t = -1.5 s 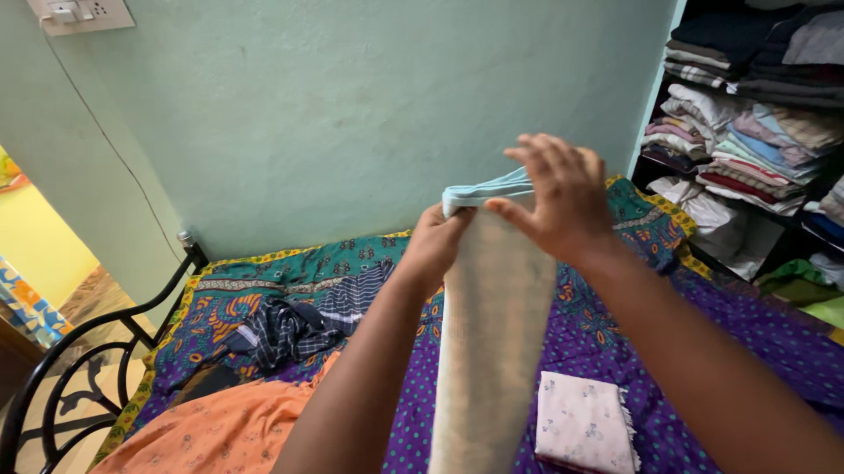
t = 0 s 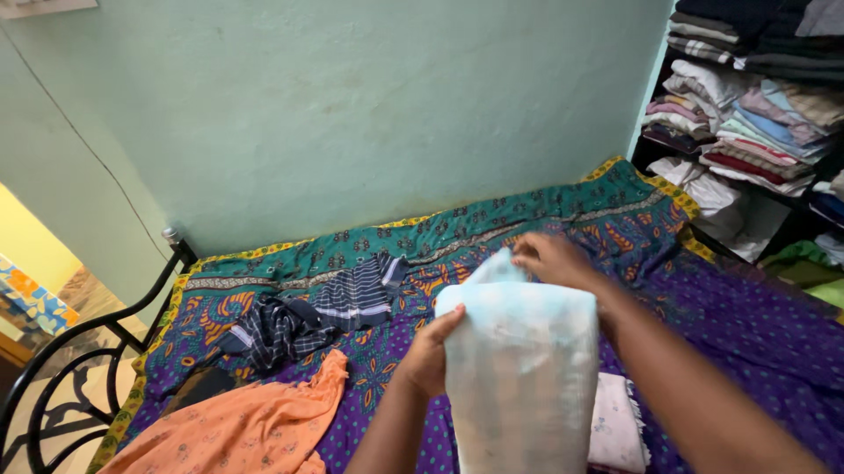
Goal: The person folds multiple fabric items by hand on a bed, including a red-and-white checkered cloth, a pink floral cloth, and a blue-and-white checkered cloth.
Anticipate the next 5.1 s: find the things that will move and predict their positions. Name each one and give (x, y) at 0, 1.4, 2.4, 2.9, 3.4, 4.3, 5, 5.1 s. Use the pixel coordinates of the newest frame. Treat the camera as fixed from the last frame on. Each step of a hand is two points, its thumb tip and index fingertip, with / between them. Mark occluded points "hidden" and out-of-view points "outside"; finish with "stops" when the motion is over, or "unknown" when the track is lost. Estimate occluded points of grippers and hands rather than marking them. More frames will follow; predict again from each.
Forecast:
blue-and-white checkered cloth: (517, 355) (529, 373) (533, 403) (571, 425) (634, 317) (614, 440) (610, 456) (610, 461)
left hand: (459, 308)/(491, 311) (498, 334)/(486, 294) (496, 370)/(496, 332) (542, 355)/(527, 338) (572, 312)/(572, 302) (586, 473)/(576, 445) (573, 431)/(557, 433) (572, 431)/(558, 434)
right hand: (515, 259)/(523, 252) (595, 320)/(587, 305) (580, 379)/(573, 333) (631, 373)/(631, 361) (689, 327)/(689, 314) (648, 438)/(650, 430) (635, 438)/(641, 439) (638, 447)/(645, 450)

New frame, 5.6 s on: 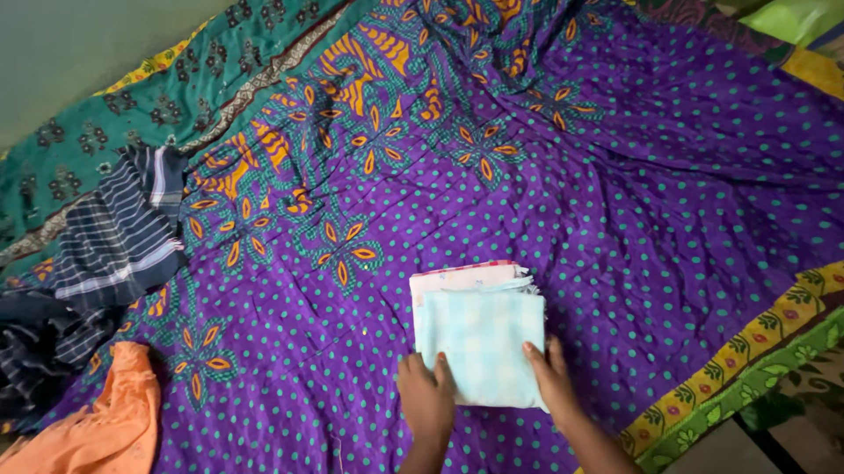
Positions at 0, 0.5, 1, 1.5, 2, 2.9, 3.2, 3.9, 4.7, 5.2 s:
blue-and-white checkered cloth: (484, 348) (492, 363) (474, 329) (473, 333) (471, 324) (454, 341) (444, 352) stops
orange printed fringed scarf: (99, 435) (99, 435) (99, 435) (99, 435) (99, 435) (99, 435) (99, 435) (99, 435) outside outside
left hand: (441, 356)/(424, 362) (460, 378)/(438, 376) (430, 345)/(402, 316) (434, 343)/(406, 328) (431, 320)/(415, 317) (463, 353)/(444, 314) (438, 399)/(417, 356) outside outside outside
right hand: (529, 344)/(534, 334) (542, 369)/(544, 368) (521, 354)/(530, 349) (514, 332)/(530, 314) (519, 307)/(525, 305) (462, 351)/(455, 309) (446, 380)/(436, 338) outside outside (376, 423)/(370, 416)

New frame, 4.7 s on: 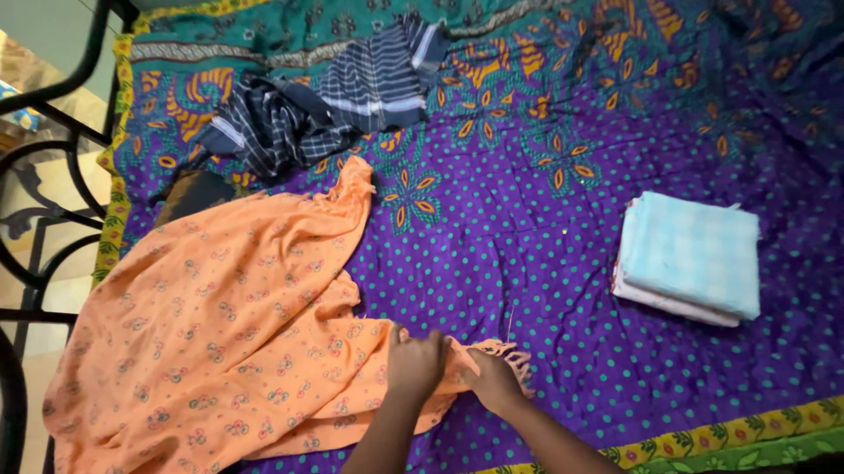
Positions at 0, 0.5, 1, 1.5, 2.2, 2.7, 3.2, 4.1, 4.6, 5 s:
orange printed fringed scarf: (224, 336) (214, 348) (276, 343) (310, 334) (282, 346) (276, 356) (267, 376) (267, 358) (273, 350) (272, 362)
left hand: (448, 341)/(435, 345) (500, 290)/(484, 290) (492, 259)/(484, 258) (600, 255)/(580, 248) (527, 273)/(509, 302) (508, 278)/(507, 281) (480, 270)/(474, 275) (494, 239)/(493, 225) (494, 241)/(506, 236) (624, 266)/(630, 222)
right hand: (464, 369)/(465, 353) (570, 299)/(563, 293) (729, 294)/(719, 286) (762, 289)/(775, 278) (602, 308)/(591, 306) (543, 309)/(542, 289) (514, 285)/(504, 282) (548, 287)/(536, 247) (575, 278)/(560, 236) (648, 230)/(621, 233)

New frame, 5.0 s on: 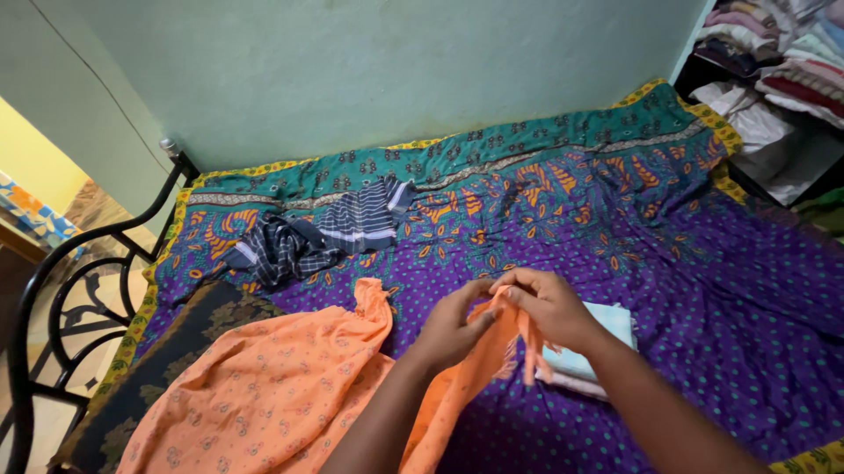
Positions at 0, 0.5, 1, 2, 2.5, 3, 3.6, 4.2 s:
orange printed fringed scarf: (290, 395) (328, 380) (415, 373) (386, 382) (427, 378) (437, 350) (416, 387) (452, 383)
left hand: (494, 309)/(495, 287) (485, 312)/(466, 310) (349, 327)/(339, 339) (517, 304)/(498, 302) (376, 336)/(359, 341) (261, 267)/(270, 262) (521, 347)/(516, 300) (468, 408)/(463, 389)
right hand: (509, 293)/(499, 298) (577, 247)/(578, 242) (703, 232)/(703, 229) (512, 311)/(520, 310) (638, 271)/(643, 268) (665, 219)/(667, 216) (548, 293)/(547, 284) (577, 291)/(581, 282)

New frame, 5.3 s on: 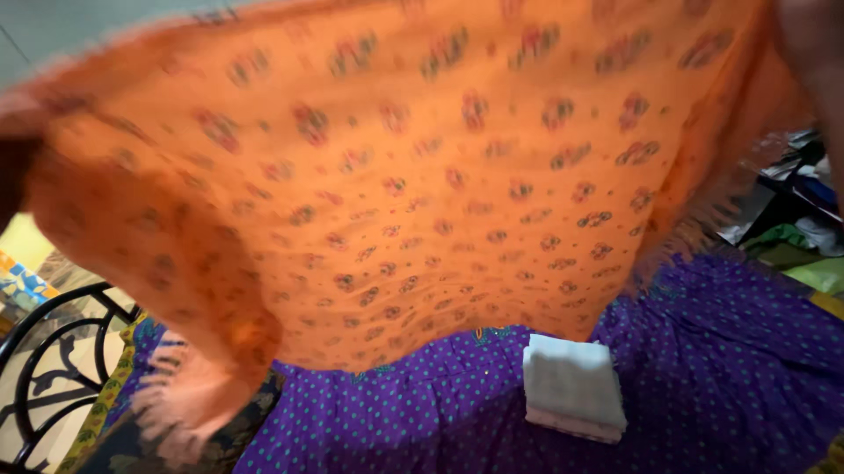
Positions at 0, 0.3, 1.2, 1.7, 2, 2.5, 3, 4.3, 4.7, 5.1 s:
orange printed fringed scarf: (409, 198) (478, 275) (475, 344) (466, 348) (467, 348) (470, 346) (471, 345) (470, 347) (461, 346) (468, 346)
right hand: (726, 25)/(735, 32) (633, 179)/(637, 171) (474, 372)/(454, 352) (477, 367)/(483, 354) (479, 379)/(484, 363) (479, 381)/(468, 361) (473, 374)/(473, 375) (487, 364)/(487, 357) (559, 307)/(562, 305) (486, 372)/(478, 351)

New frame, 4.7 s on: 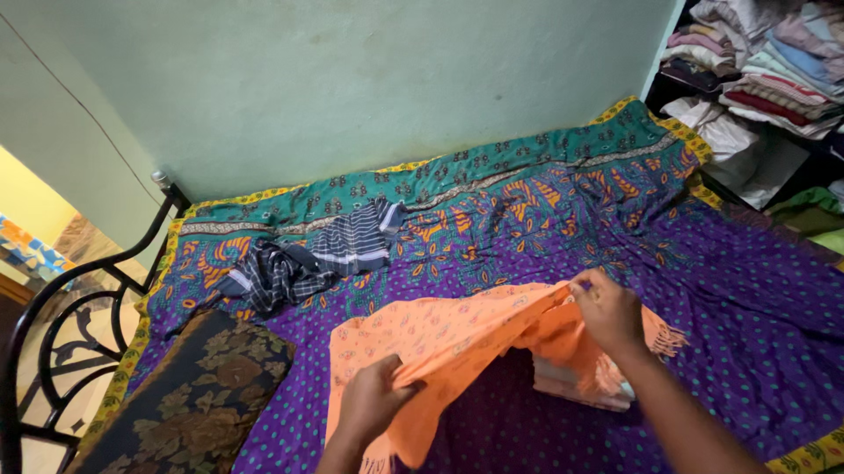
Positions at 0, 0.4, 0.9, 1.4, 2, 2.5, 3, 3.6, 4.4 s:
orange printed fringed scarf: (468, 332) (477, 334) (489, 344) (487, 344) (483, 347) (479, 361) (478, 361) (481, 357) (486, 361)
left hand: (424, 385)/(402, 378) (475, 375)/(476, 359) (427, 352)/(423, 344) (420, 357)/(431, 355) (444, 375)/(457, 339) (446, 360)/(455, 363) (460, 366)/(469, 366) (415, 352)/(425, 353) (380, 369)/(390, 361)
right hand: (570, 288)/(574, 286) (496, 360)/(487, 338) (504, 356)/(502, 358) (512, 344)/(508, 340) (495, 378)/(483, 370) (483, 376)/(475, 369) (465, 369)/(472, 359) (461, 404)/(460, 395) (479, 379)/(472, 364)

